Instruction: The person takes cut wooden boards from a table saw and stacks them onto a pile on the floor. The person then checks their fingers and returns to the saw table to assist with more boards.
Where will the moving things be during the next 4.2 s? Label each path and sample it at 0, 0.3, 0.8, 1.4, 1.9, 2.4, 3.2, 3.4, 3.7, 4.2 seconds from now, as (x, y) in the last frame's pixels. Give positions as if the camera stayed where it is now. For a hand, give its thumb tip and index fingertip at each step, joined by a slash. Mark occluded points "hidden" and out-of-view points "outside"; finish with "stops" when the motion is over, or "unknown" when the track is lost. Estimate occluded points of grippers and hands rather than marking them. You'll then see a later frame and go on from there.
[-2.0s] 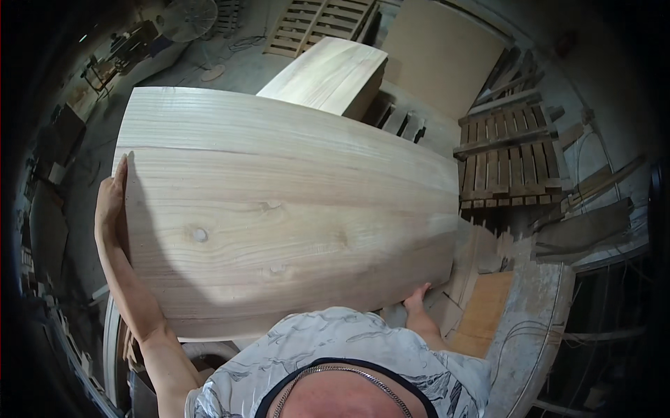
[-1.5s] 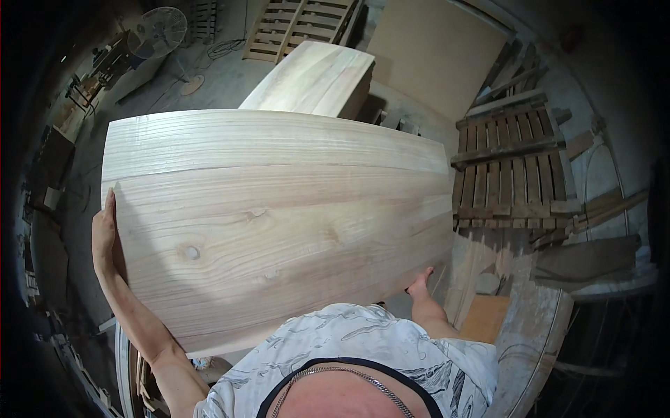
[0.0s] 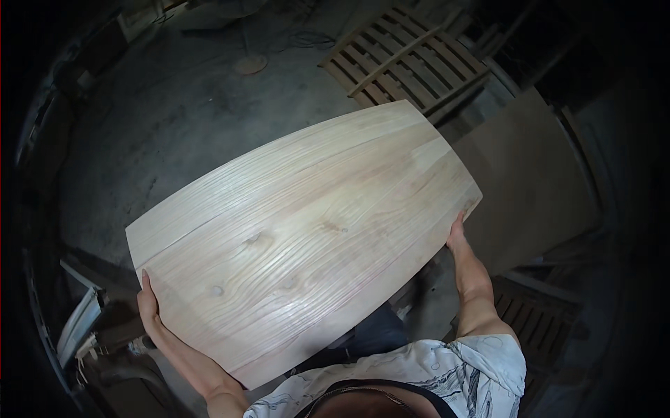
knotty light wooden board: (309, 235) (298, 242) (282, 243) (269, 251) (273, 252) (278, 245) (273, 258) (279, 253) stops
left hand: (140, 272)/(151, 286) (158, 275)/(162, 292) (177, 268)/(183, 284) (182, 260)/(193, 274) (184, 265)/(194, 282) (184, 266)/(191, 282) (198, 382)/(204, 387) (223, 405)/(229, 409) (206, 388)/(212, 392) (202, 391)/(208, 394)
right hand: (462, 214)/(446, 216) (455, 208)/(438, 208) (436, 276)/(432, 287) (355, 309)/(359, 319) (368, 269)/(356, 273) (362, 269)/(348, 274) (309, 328)/(300, 331) (321, 345)/(299, 343) (300, 351)/(284, 349) (271, 368)/(265, 361)

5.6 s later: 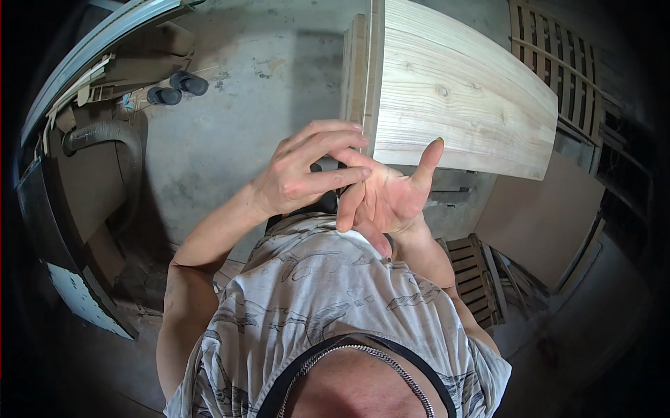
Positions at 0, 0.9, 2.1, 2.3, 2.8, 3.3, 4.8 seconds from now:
left hand: (343, 182)/(365, 171) (277, 288)/(269, 270) (200, 74)/(201, 61) (214, 62)/(215, 47) (222, 27)/(237, 18) (199, 47)/(198, 11) (160, 83)/(152, 65)
right hand: (449, 144)/(326, 148) (391, 314)/(251, 273) outside/(149, 33) outside/(168, 11) outside (443, 19)/outside outside/(143, 14)

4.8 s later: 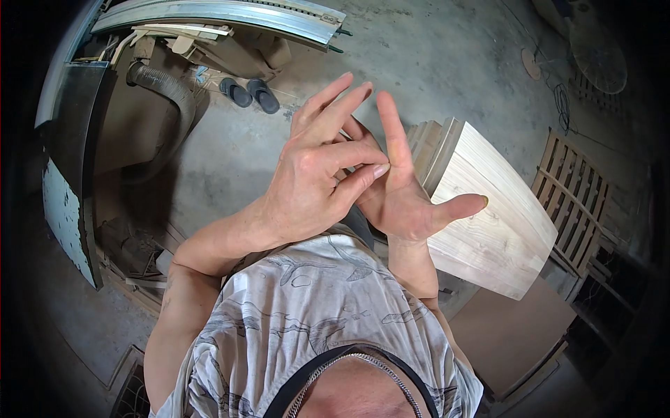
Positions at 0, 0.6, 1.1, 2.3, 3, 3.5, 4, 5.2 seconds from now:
left hand: (370, 172)/(378, 161) (372, 167)/(373, 163) (359, 147)/(361, 137) (381, 188)/(383, 157) (377, 186)/(381, 153) (384, 184)/(388, 150) (378, 188)/(383, 159) (353, 158)/(362, 148)
right hand: (494, 205)/(380, 99) (496, 220)/(380, 104) (498, 182)/(391, 99) (488, 164)/(372, 93) (489, 165)/(372, 96) (492, 164)/(383, 92) (494, 172)/(390, 92) (481, 178)/(362, 95)

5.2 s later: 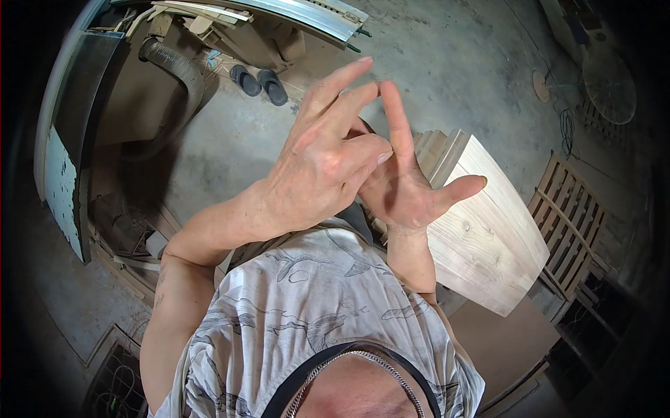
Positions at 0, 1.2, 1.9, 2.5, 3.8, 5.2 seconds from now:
left hand: (367, 152)/(378, 144) (363, 151)/(374, 145) (371, 152)/(370, 135) (390, 196)/(397, 160) (369, 170)/(360, 104) (445, 122)/(458, 127)
right hand: (490, 188)/(383, 92) (483, 193)/(381, 91) (498, 169)/(404, 87) (496, 171)/(402, 92) (526, 174)/(389, 73) (535, 188)/(435, 96)

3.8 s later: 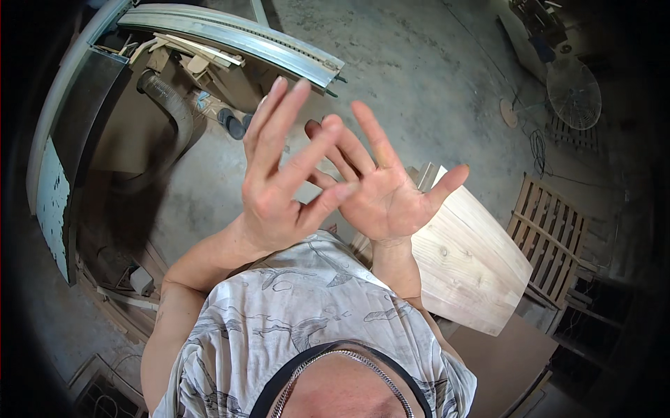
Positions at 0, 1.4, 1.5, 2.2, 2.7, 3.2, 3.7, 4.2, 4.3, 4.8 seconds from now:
left hand: (344, 176)/(337, 128) (399, 139)/(411, 144) (403, 140)/(412, 149) (400, 137)/(398, 155) (385, 130)/(391, 155) (350, 100)/(369, 118) (378, 198)/(393, 157) (377, 251)/(403, 210) (383, 271)/(403, 220) (403, 285)/(402, 228)
right hand: (472, 173)/(358, 109) (486, 185)/(391, 122) (484, 186)/(391, 121) (448, 185)/(392, 121) (455, 188)/(381, 122) (462, 191)/(381, 119) (416, 285)/(428, 154) (338, 254)/(334, 246) (344, 262)/(349, 254) (363, 272)/(438, 247)

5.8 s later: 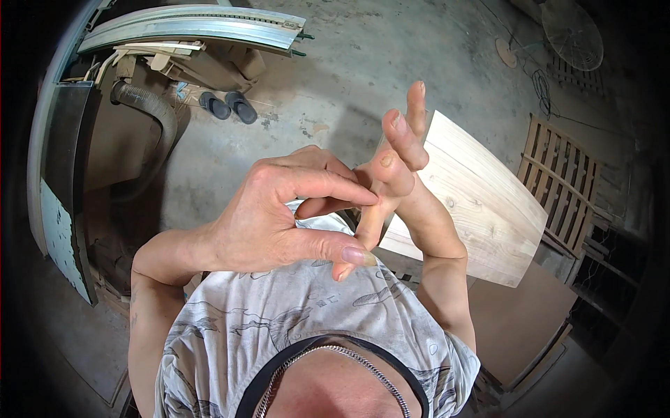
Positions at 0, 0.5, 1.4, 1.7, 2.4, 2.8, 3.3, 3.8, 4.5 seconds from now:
long pale wooden board: (46, 100) (46, 100) (46, 100) (46, 100) (46, 100) (34, 183) (43, 180) (45, 171) (43, 167)
left hand: (354, 257)/(368, 202) (351, 258)/(366, 218) (188, 205)/(199, 189) (120, 208)/(127, 197) (55, 204)/(58, 202) (38, 187)/(36, 188) (38, 175)/(37, 179) (40, 157)/(43, 165) (41, 157)/(45, 165)
right hand: (326, 269)/(316, 165) (329, 266)/(368, 216) (180, 237)/(148, 168) (132, 158)/(130, 154) (75, 148)/(79, 154) (53, 177)/(56, 172) (50, 174)/(48, 162) (48, 181)/(47, 167) (42, 180)/(43, 168)

